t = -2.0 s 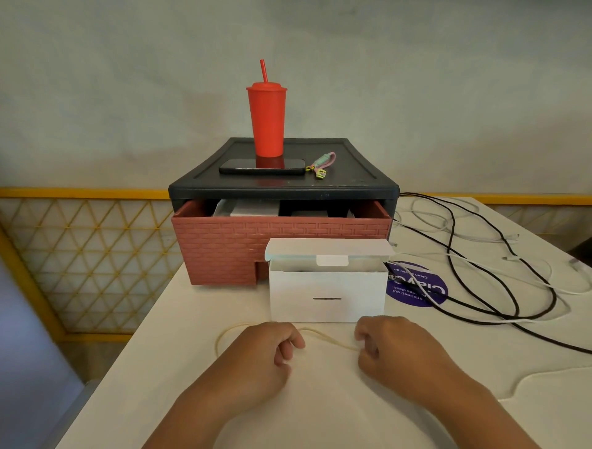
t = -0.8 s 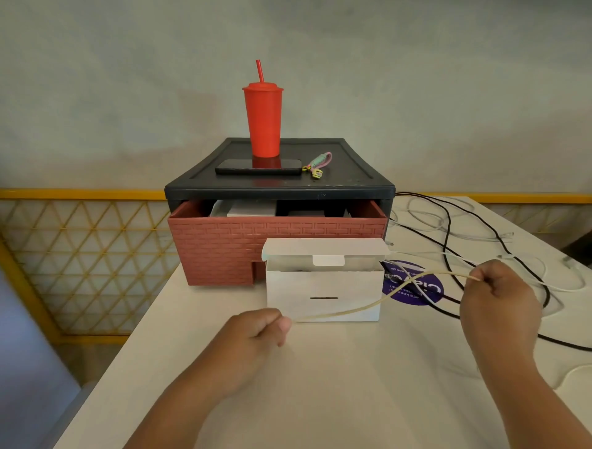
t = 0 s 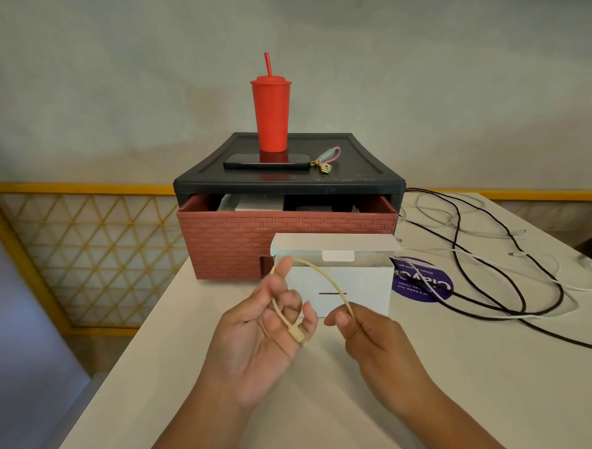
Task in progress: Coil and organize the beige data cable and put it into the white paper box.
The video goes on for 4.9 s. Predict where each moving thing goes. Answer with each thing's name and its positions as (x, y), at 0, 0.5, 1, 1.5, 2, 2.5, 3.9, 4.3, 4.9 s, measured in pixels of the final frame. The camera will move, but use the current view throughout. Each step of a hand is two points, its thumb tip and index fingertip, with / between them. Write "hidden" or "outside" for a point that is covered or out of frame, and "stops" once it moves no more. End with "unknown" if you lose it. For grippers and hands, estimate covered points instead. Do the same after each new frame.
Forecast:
beige data cable: (316, 270) (285, 293) (266, 309) (270, 321) (316, 333) (323, 331) (317, 310) (305, 319) (328, 327)
left hand: (289, 285)/(300, 259) (269, 279)/(265, 262) (244, 280)/(249, 244) (275, 300)/(275, 249) (322, 316)/(359, 354) (318, 296)/(344, 313) (337, 316)/(353, 291) (329, 302)/(328, 301) (323, 310)/(319, 346)
right hand: (336, 311)/(326, 332) (299, 349)/(308, 356) (324, 356)/(305, 352) (294, 361)/(294, 353) (347, 304)/(345, 306) (338, 298)/(349, 341) (317, 342)/(336, 349) (309, 368)/(326, 380) (338, 300)/(330, 303)

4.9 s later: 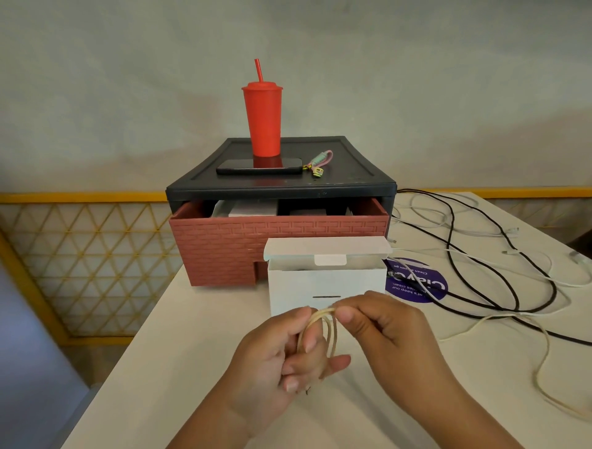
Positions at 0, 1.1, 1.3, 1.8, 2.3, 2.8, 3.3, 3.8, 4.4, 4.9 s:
beige data cable: (319, 331) (315, 322) (302, 316) (286, 319) (301, 316) (328, 332) (301, 325) (286, 320) (287, 306) (314, 317)
left hand: (313, 314)/(310, 350) (309, 308)/(302, 325) (279, 279)/(311, 272) (287, 295)/(299, 270) (317, 304)/(342, 300) (324, 334)/(315, 358) (280, 298)/(306, 304) (290, 292)/(305, 282) (296, 308)/(318, 312) (325, 323)/(319, 344)
right hand: (328, 304)/(321, 307) (327, 318)/(343, 343) (321, 313)/(337, 341) (301, 369)/(308, 367) (324, 436)/(332, 410) (335, 313)/(340, 328) (331, 315)/(313, 312) (299, 370)/(292, 387) (294, 367)/(293, 387) (326, 316)/(338, 344)

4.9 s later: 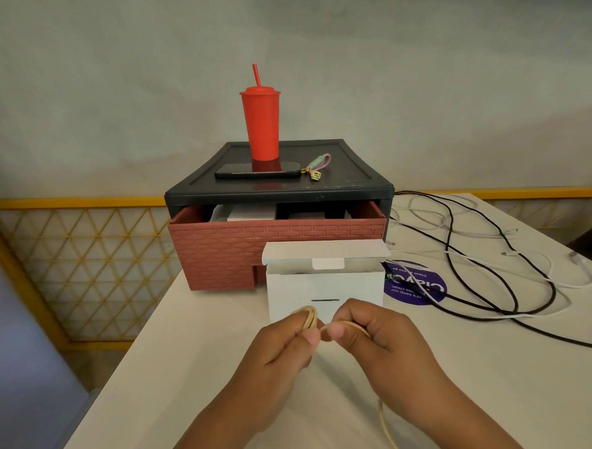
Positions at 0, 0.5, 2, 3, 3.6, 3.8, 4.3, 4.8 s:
beige data cable: (312, 321) (315, 327) (327, 355) (324, 345) (314, 341) (309, 337) (297, 332) (294, 334)
left hand: (323, 327)/(317, 348) (303, 302)/(295, 350) (318, 302)/(323, 341) (305, 309)/(300, 350) (309, 314)/(287, 346) (295, 298)/(276, 336) (281, 298)/(251, 333) (273, 292)/(254, 333)
right hand: (324, 320)/(336, 347) (342, 305)/(350, 337) (315, 322)/(293, 326) (307, 339)/(300, 355) (310, 343)/(318, 361) (314, 342)/(309, 356) (371, 291)/(360, 307) (329, 395)/(312, 405)

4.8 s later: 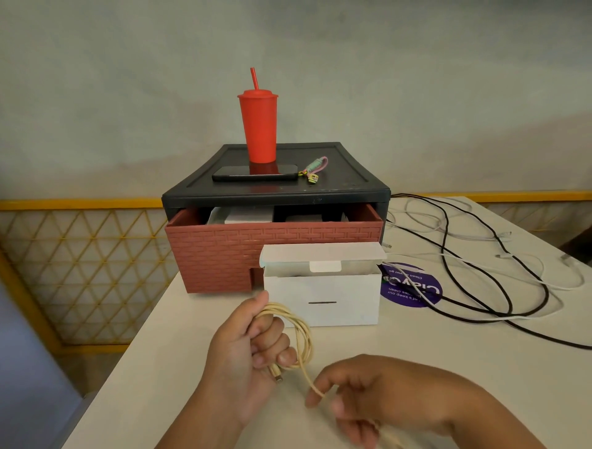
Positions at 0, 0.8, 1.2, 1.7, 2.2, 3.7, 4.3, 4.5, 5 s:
beige data cable: (291, 337) (293, 333) (279, 326) (294, 333) (299, 339) (291, 335) (276, 332) (272, 333) (285, 341)
left hand: (270, 295)/(251, 336) (268, 290)/(253, 330) (250, 282)/(238, 326) (264, 287)/(253, 332) (270, 289)/(258, 334) (262, 284)/(257, 327) (247, 294)/(255, 309) (248, 292)/(262, 306) (275, 303)/(294, 302)
right hand: (326, 398)/(309, 408) (347, 311)/(352, 338) (323, 334)/(319, 345) (337, 305)/(323, 320) (327, 316)/(311, 327) (286, 398)/(276, 358) (286, 410)/(261, 388) (283, 417)/(260, 402) (294, 383)/(283, 394)

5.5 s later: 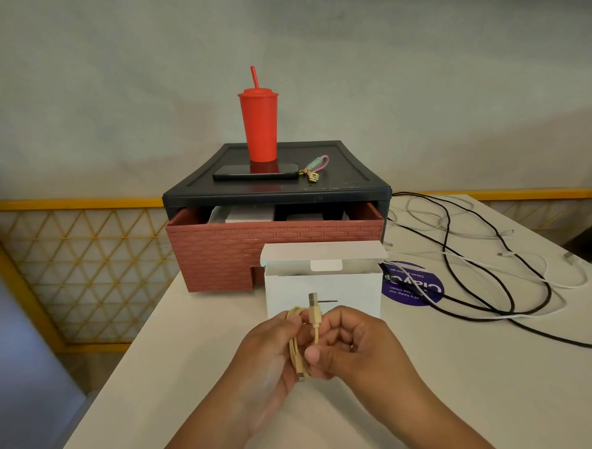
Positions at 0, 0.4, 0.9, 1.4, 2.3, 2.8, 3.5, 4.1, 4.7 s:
beige data cable: (301, 343) (309, 360) (312, 382) (338, 350) (328, 339) (330, 343) (323, 345) (325, 347) (328, 351)
left hand: (301, 317)/(328, 322) (326, 331)/(344, 357) (307, 303)/(349, 356) (326, 325)/(353, 334) (333, 335)/(338, 307) (318, 318)/(328, 315) (298, 297)/(335, 311) (318, 326)/(329, 316) (326, 322)/(336, 332)
right hand: (300, 357)/(311, 347) (302, 354)/(307, 358) (314, 339)/(314, 341) (348, 295)/(344, 312) (330, 321)/(323, 320) (322, 322)/(317, 329) (332, 319)/(329, 335) (325, 312)/(327, 326) (318, 318)/(340, 334)

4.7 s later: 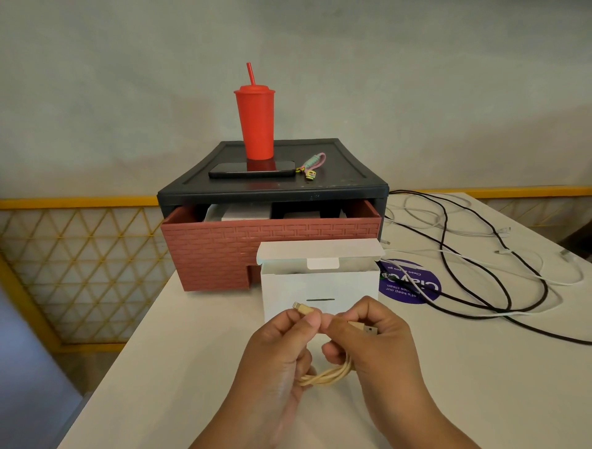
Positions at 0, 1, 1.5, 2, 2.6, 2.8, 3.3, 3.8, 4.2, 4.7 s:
beige data cable: (324, 350) (313, 350) (311, 356) (317, 355) (335, 334) (356, 304) (355, 304) (356, 305) (391, 269) (346, 315)
white paper box: (320, 282) (320, 282) (320, 282) (320, 282) (320, 282) (320, 282) (316, 290) (310, 294) (344, 313) (358, 316)
left hand: (323, 321)/(332, 331) (294, 321)/(315, 317) (299, 330)/(317, 322) (302, 329)/(323, 317) (281, 310)/(292, 300) (270, 305)/(260, 289) (283, 298)/(269, 289) (255, 292)/(262, 258) (286, 305)/(282, 261) (304, 325)/(292, 265)
right hand: (314, 317)/(337, 333) (327, 350)/(335, 349) (324, 352)/(339, 351) (329, 352)/(319, 356) (343, 330)/(342, 338) (367, 299)/(366, 309) (362, 302)/(356, 308) (366, 302)/(357, 307) (409, 264)/(399, 265) (365, 308)/(350, 300)

